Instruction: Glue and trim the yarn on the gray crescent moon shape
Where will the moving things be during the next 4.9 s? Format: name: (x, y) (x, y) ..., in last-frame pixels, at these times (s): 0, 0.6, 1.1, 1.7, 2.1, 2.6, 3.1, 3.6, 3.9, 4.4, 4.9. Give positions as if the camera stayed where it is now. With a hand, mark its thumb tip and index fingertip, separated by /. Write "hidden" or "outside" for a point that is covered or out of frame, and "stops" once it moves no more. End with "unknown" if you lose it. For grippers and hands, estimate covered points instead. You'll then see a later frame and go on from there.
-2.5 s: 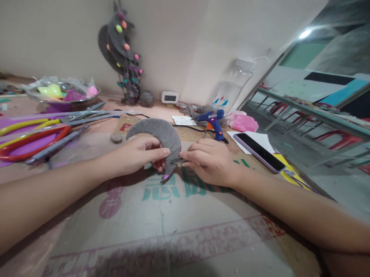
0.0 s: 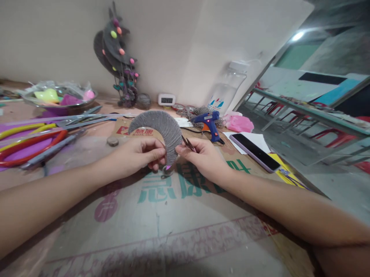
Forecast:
gray yarn-wrapped crescent moon: (161, 122) (160, 124) (159, 125) (155, 129) (150, 127) (151, 128) (151, 129) (151, 130) (151, 129) (148, 123) (142, 119)
small pink thread snips: (188, 144) (187, 149) (185, 148) (184, 150) (184, 147) (179, 159) (174, 161) (172, 162) (184, 157) (177, 125) (165, 140)
left hand: (169, 151)/(163, 159) (169, 159)/(160, 168) (170, 158)/(160, 168) (168, 148)/(159, 162) (165, 145)/(156, 162) (166, 147)/(156, 163) (166, 148)/(156, 164) (166, 148)/(157, 164) (167, 147)/(158, 164) (164, 139)/(158, 152) (158, 131)/(151, 148)
right hand: (174, 148)/(178, 156) (172, 150)/(183, 160) (173, 149)/(180, 159) (170, 153)/(173, 162) (182, 152)/(178, 144) (179, 160)/(175, 159) (175, 163)/(174, 160) (175, 163)/(175, 162) (178, 162)/(175, 154) (180, 133)/(178, 113) (217, 120)/(223, 132)

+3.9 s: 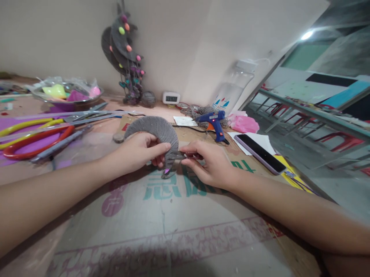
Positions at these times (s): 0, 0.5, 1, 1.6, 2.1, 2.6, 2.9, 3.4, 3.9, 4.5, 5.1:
gray yarn-wrapped crescent moon: (157, 127) (154, 121) (149, 117) (149, 118) (142, 115) (136, 111) stops
small pink thread snips: (190, 156) (183, 123) (170, 138) stops
blue hot glue gun: (213, 122) (213, 122) (220, 119) (221, 113) (212, 136) (200, 150) stops
left hand: (172, 146)/(163, 162) (170, 138)/(164, 150) (164, 130)/(157, 146) (163, 130)/(155, 146) (157, 127)/(154, 142) (152, 124)/(152, 141) stops
right hand: (183, 161)/(181, 152) (185, 132)/(184, 112) (223, 120)/(229, 132) (216, 120)/(218, 114) (195, 145)/(195, 145) (187, 158)/(193, 159) (187, 158)/(193, 159) (186, 158)/(192, 159) (185, 159)/(190, 158) (185, 158)/(192, 159) (186, 157)/(194, 157)

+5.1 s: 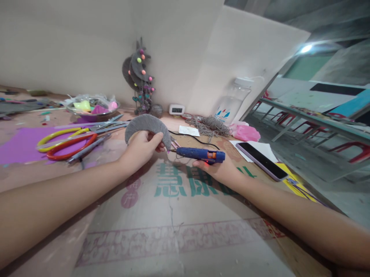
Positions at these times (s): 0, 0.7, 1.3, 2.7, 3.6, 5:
blue hot glue gun: (202, 155) (214, 118) (203, 123) stops
right hand: (191, 161)/(198, 163) (205, 122)/(206, 126) (224, 116)/(224, 118) (182, 138)/(176, 138) (179, 148)/(180, 152) (173, 152)/(175, 149)

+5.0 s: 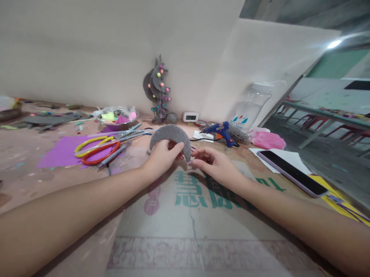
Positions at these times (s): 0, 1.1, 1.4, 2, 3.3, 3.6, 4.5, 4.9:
gray yarn-wrapped crescent moon: (174, 133) (179, 136) (184, 134) (179, 132) (172, 134) stops
left hand: (184, 144)/(183, 155) (190, 147)/(187, 155) (191, 147)/(186, 156) (189, 151)/(192, 150) (192, 155)/(192, 148) (196, 158)/(192, 146) (192, 154)/(189, 146) (193, 155)/(192, 148)
right hand: (192, 161)/(193, 158) (198, 148)/(196, 155) (194, 154)/(197, 162) (200, 148)/(197, 154) (198, 153)/(196, 161) (199, 151)/(202, 162) (205, 147)/(203, 139) (198, 155)/(196, 157)

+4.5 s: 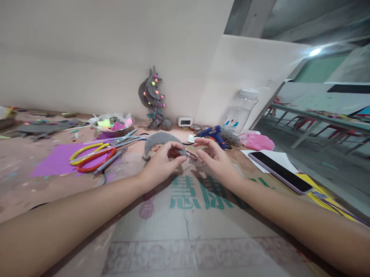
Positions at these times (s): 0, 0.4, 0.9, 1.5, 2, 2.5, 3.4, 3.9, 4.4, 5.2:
gray yarn-wrapped crescent moon: (164, 138) (165, 139) (166, 139) (166, 139) (165, 140) (167, 140) (171, 147) (161, 133) (168, 134) (169, 136)
left hand: (185, 158)/(183, 150) (186, 158)/(185, 151) (188, 161)/(185, 151) (185, 155)/(185, 152) (185, 159)/(185, 153) (184, 156)/(184, 154) (192, 160)/(193, 152) (179, 146)/(179, 150) (181, 149)/(179, 155) (181, 147)/(177, 157)
right hand: (197, 150)/(196, 143) (190, 158)/(189, 160) (189, 155)/(191, 160) (189, 157)/(190, 162) (189, 158)/(189, 162) (195, 150)/(190, 155) (186, 161)/(187, 161) (196, 151)/(193, 150) (213, 143)/(214, 145) (216, 140)/(218, 136)

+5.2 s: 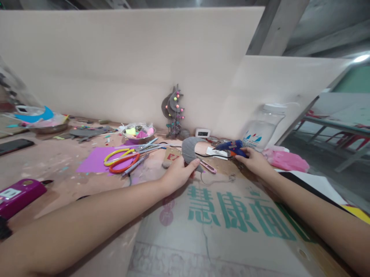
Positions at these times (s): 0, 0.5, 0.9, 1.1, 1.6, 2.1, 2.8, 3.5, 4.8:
blue hot glue gun: (232, 147) (249, 144) (249, 162) (249, 165) (245, 179) (240, 181) (238, 181) (237, 181) (248, 159)
right hand: (235, 155)/(238, 151) (236, 147)/(235, 151) (236, 165)/(237, 172) (237, 169)/(236, 174) (233, 184)/(231, 184) (229, 187)/(234, 185) (227, 186)/(230, 183) (225, 186)/(229, 185) (241, 164)/(238, 174)

